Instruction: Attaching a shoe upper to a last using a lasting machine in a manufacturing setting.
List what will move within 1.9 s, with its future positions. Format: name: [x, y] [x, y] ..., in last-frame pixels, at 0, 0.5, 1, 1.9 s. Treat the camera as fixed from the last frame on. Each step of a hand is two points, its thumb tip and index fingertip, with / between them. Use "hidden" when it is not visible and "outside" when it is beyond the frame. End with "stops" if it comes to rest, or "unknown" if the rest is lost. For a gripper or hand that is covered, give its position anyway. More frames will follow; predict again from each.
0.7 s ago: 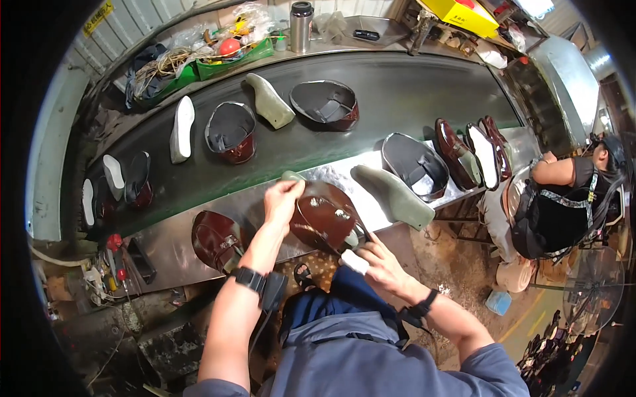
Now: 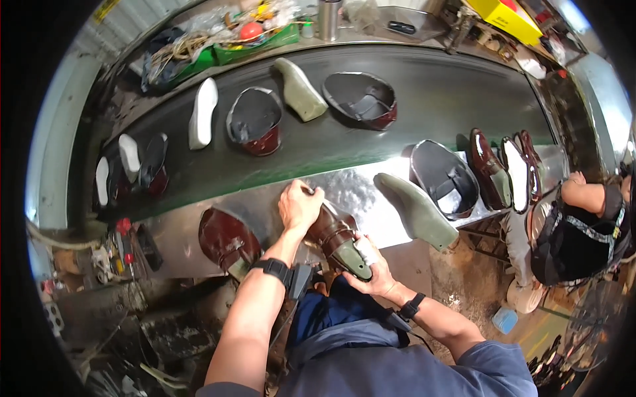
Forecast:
burgundy shoe upper on green last: [336, 236] [244, 296] outside outside
left hand: [320, 190]/[306, 190] [194, 268]/[191, 274] outside outside
right hand: [349, 276]/[356, 246] [249, 283]/[249, 271] [165, 389]/[161, 382] [146, 392]/[146, 388]

